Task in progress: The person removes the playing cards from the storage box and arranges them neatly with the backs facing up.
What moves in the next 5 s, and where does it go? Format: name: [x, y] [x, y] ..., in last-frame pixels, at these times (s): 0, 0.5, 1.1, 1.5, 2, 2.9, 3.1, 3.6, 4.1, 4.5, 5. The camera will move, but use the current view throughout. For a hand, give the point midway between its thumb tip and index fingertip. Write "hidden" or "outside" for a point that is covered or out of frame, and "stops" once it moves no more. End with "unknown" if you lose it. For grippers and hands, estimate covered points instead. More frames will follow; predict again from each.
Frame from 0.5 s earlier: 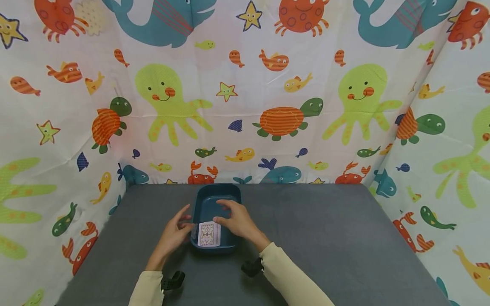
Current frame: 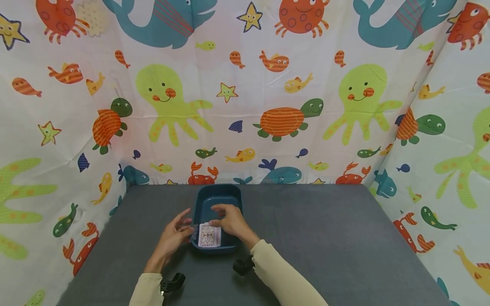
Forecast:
playing card with patterned back: [210, 235] [210, 235] [209, 235] [209, 234] [207, 230] [208, 223] [210, 221] [216, 219] [228, 220] [241, 217] [254, 214]
right hand: [213, 214] [211, 219] [213, 226] [213, 227] [213, 220] [215, 209] [218, 207] [224, 204] [234, 204] [248, 202] [260, 199]

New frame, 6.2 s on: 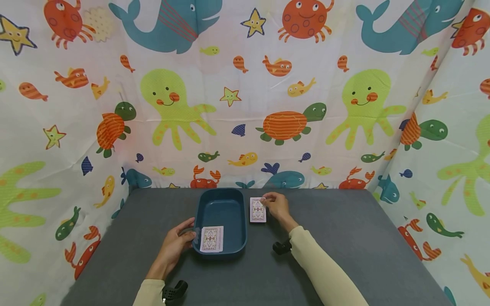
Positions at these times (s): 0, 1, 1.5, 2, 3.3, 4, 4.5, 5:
right hand: [264, 198] [261, 199] [263, 198] [263, 197] [254, 207] [235, 211] [218, 215] [213, 219]

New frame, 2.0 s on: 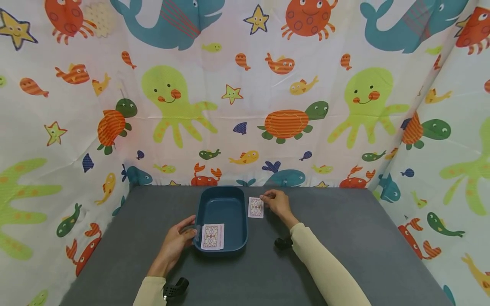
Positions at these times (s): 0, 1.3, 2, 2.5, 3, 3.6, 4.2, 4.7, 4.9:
right hand: [264, 195] [255, 205] [236, 209] [219, 213] [214, 217] [214, 222] [216, 228] [216, 227] [216, 222]

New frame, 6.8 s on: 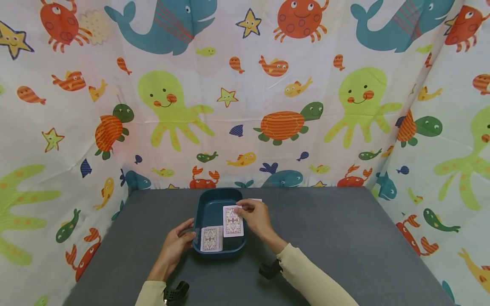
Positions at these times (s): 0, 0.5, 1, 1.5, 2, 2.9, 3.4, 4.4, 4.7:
playing card with patterned back: [233, 221] [250, 220] [264, 217] [272, 213] [273, 210] stops
right hand: [238, 206] [254, 205] [269, 203] [276, 200] [278, 198] [277, 199] stops

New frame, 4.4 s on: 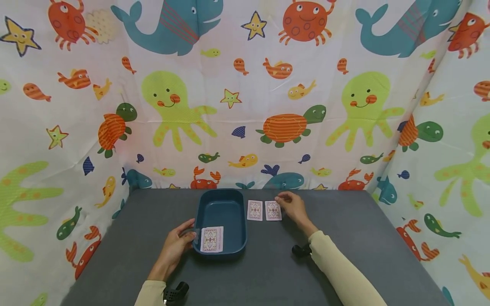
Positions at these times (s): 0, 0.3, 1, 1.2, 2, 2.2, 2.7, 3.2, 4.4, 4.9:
right hand: [279, 196] [276, 198] [259, 201] [251, 202] [228, 208] [223, 210] [215, 217] [210, 222] [215, 230] [215, 226]

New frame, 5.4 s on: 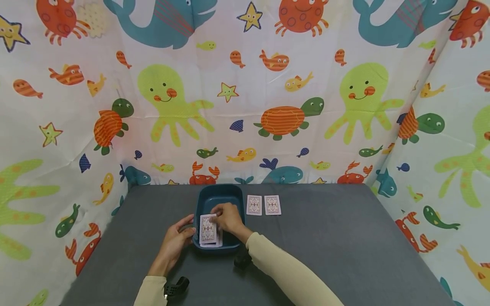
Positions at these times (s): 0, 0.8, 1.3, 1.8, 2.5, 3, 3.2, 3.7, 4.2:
playing card with patterned back: [208, 229] [215, 218] [225, 216] [237, 215] [260, 210] [271, 210] [275, 210] [284, 207] [290, 205]
right hand: [214, 216] [222, 205] [232, 203] [243, 201] [265, 196] [276, 197] [279, 196] [288, 194] [294, 194]

